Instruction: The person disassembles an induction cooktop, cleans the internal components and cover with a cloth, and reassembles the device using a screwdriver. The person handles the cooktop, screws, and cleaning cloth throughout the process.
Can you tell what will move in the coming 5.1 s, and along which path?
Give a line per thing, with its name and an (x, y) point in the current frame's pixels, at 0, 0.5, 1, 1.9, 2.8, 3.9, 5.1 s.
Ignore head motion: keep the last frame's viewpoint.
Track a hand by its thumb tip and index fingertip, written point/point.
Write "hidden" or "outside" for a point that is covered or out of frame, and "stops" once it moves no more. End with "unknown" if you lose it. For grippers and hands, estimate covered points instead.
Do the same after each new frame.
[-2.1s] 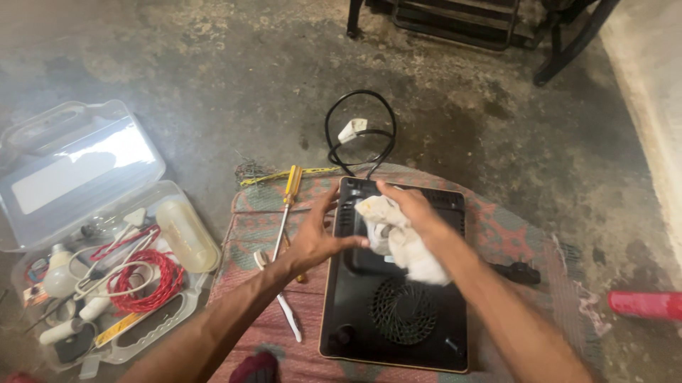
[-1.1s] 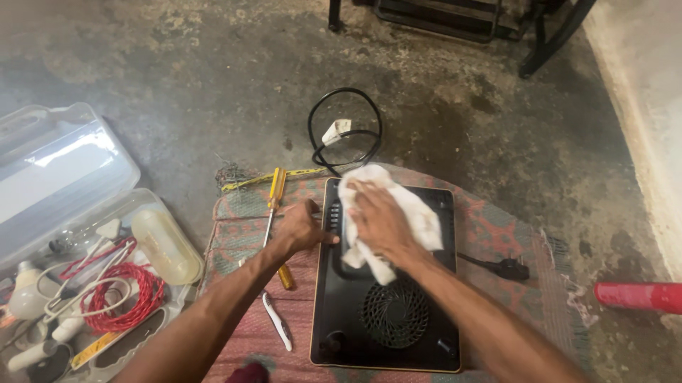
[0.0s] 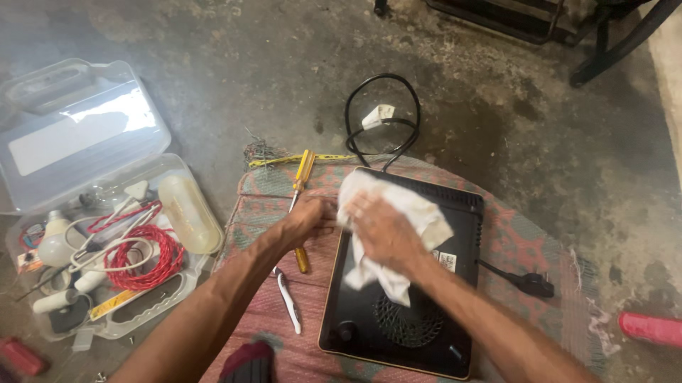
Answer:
white cleaning cloth: (392, 228) (393, 292) (369, 239) (497, 229) (531, 268) (543, 360) hidden
long yellow-handled screwdriver: (297, 193) (297, 193) (297, 193) (297, 193) (314, 201) (318, 205) (119, 337)
left hand: (326, 207)/(339, 205) (326, 205)/(338, 209) (308, 216)/(320, 228) (331, 197)/(339, 196) (314, 188)/(303, 180) (311, 201)/(317, 191) (172, 304)/(179, 295)
right hand: (357, 230)/(352, 219) (374, 299)/(347, 288) (329, 234)/(322, 221) (496, 197)/(495, 203) (536, 274)/(535, 253) (348, 183)/(341, 186) (185, 272)/(183, 267)

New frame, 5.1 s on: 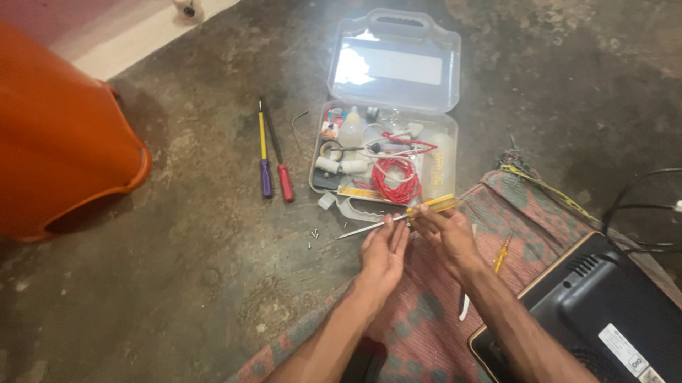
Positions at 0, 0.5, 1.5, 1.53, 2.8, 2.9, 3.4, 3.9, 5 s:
long yellow-handled screwdriver: (399, 218) (359, 282) (346, 310) (346, 311) (343, 312) (344, 312) (344, 314) (356, 316) (364, 314)
left hand: (387, 222)/(391, 219) (361, 282)/(361, 272) (336, 288)/(333, 282) (336, 287)/(333, 281) (333, 287)/(330, 284) (332, 287)/(330, 284) (332, 288)/(329, 285) (346, 290)/(345, 287) (342, 284)/(344, 281)
right hand: (425, 208)/(421, 203) (386, 313)/(387, 303) (358, 341)/(359, 327) (358, 340)/(359, 327) (353, 343)/(355, 328) (353, 343)/(354, 329) (352, 345)/(355, 330) (364, 350)/(368, 333) (379, 341)/(377, 325)

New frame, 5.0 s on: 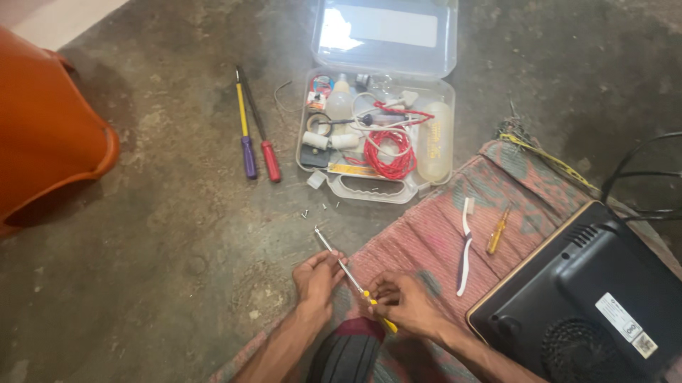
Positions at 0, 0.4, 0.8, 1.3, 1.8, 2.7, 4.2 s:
long yellow-handled screwdriver: (357, 283) (359, 286) (420, 300) outside outside outside (585, 349)
small metal screw: (318, 227) (319, 229) (384, 230) (506, 317) (506, 331) (504, 327) hidden
left hand: (334, 255)/(336, 252) (340, 257)/(340, 254) (404, 264)/(401, 260) (524, 363)/(520, 362) (521, 376)/(517, 376) (515, 367)/(511, 369) (527, 331)/(524, 332)
right hand: (374, 310)/(371, 294) (379, 314)/(376, 298) (438, 337)/(433, 318) outside outside outside (614, 353)/(625, 350)

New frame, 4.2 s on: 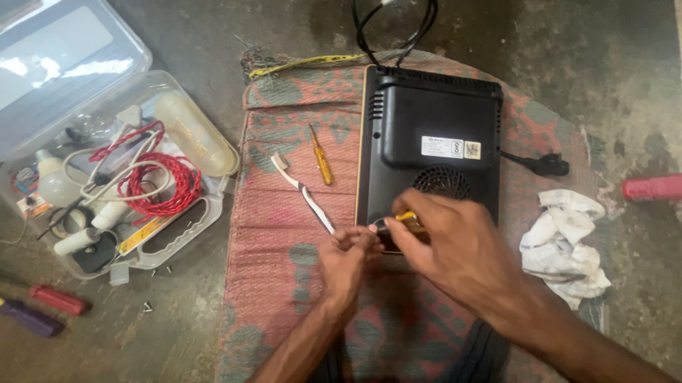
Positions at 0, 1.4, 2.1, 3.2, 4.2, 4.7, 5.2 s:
long yellow-handled screwdriver: (399, 221) (372, 200) (362, 210) (348, 189) (371, 188) (360, 184) (365, 196)
left hand: (370, 232)/(372, 232) (374, 204)/(366, 213) (364, 220)/(370, 215) (367, 212)/(362, 204) (382, 204)/(385, 192) (370, 212)/(370, 200) (368, 207)/(379, 193)
right hand: (392, 228)/(401, 215) (388, 216)/(370, 189) (378, 220)/(345, 194) (334, 210)/(365, 190) (359, 189)/(380, 177) (336, 194)/(363, 176) (363, 196)/(346, 188)

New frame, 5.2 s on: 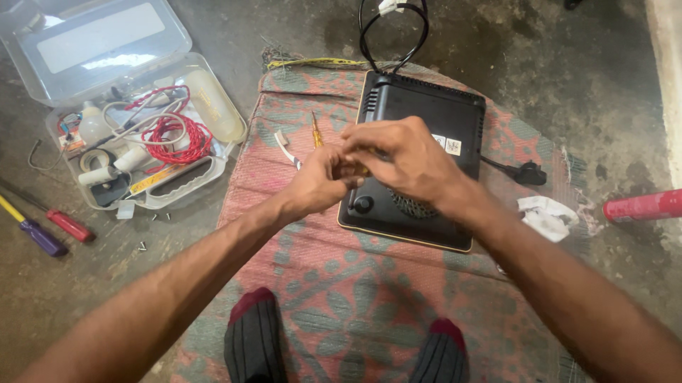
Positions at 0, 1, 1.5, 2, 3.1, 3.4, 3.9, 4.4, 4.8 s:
long yellow-handled screwdriver: (357, 165) (356, 156) (358, 159) (363, 150) (230, 203) (228, 199) (230, 191) stops
left hand: (360, 183)/(371, 172) (365, 183)/(365, 170) (353, 183)/(363, 179) (365, 172)/(368, 154) (253, 206)/(251, 197) (250, 202)/(247, 192) (257, 190)/(253, 180) (259, 204)/(249, 180) (255, 197)/(251, 179)
right hand: (352, 154)/(339, 147) (331, 155)/(373, 159) (351, 167)/(336, 150) (343, 133)/(374, 128) (268, 197)/(264, 188) (266, 188)/(262, 180) (270, 178)/(263, 170) stops

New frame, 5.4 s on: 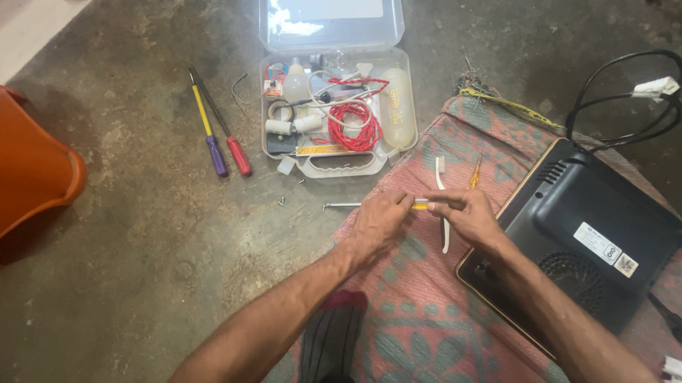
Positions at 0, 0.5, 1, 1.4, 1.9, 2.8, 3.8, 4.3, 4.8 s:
black induction cooktop: hidden hidden hidden hidden hidden (609, 276) (649, 257) (658, 256) (655, 261)
long yellow-handled screwdriver: (386, 205) (405, 203) (486, 199) (552, 228) (610, 261) (588, 323) (670, 322) (662, 324) (640, 318)
small metal screw: (324, 207) (342, 196) (426, 159) (529, 166) (585, 195) (663, 293) outside outside outside
left hand: (403, 217)/(408, 203) (418, 223)/(424, 202) (455, 190)/(455, 189) (557, 211)/(549, 214) (632, 252)/(615, 250) (512, 273)/(490, 249) (541, 206)/(542, 202) (568, 157)/(589, 154) (563, 163)/(589, 159)
right hand: (430, 209)/(425, 197) (456, 215)/(451, 201) (545, 235)/(535, 224) (573, 273)/(564, 258) (648, 300)/(632, 293) (531, 342)/(524, 329) (605, 349)/(599, 334) (594, 336)/(596, 317) (589, 339)/(588, 331)

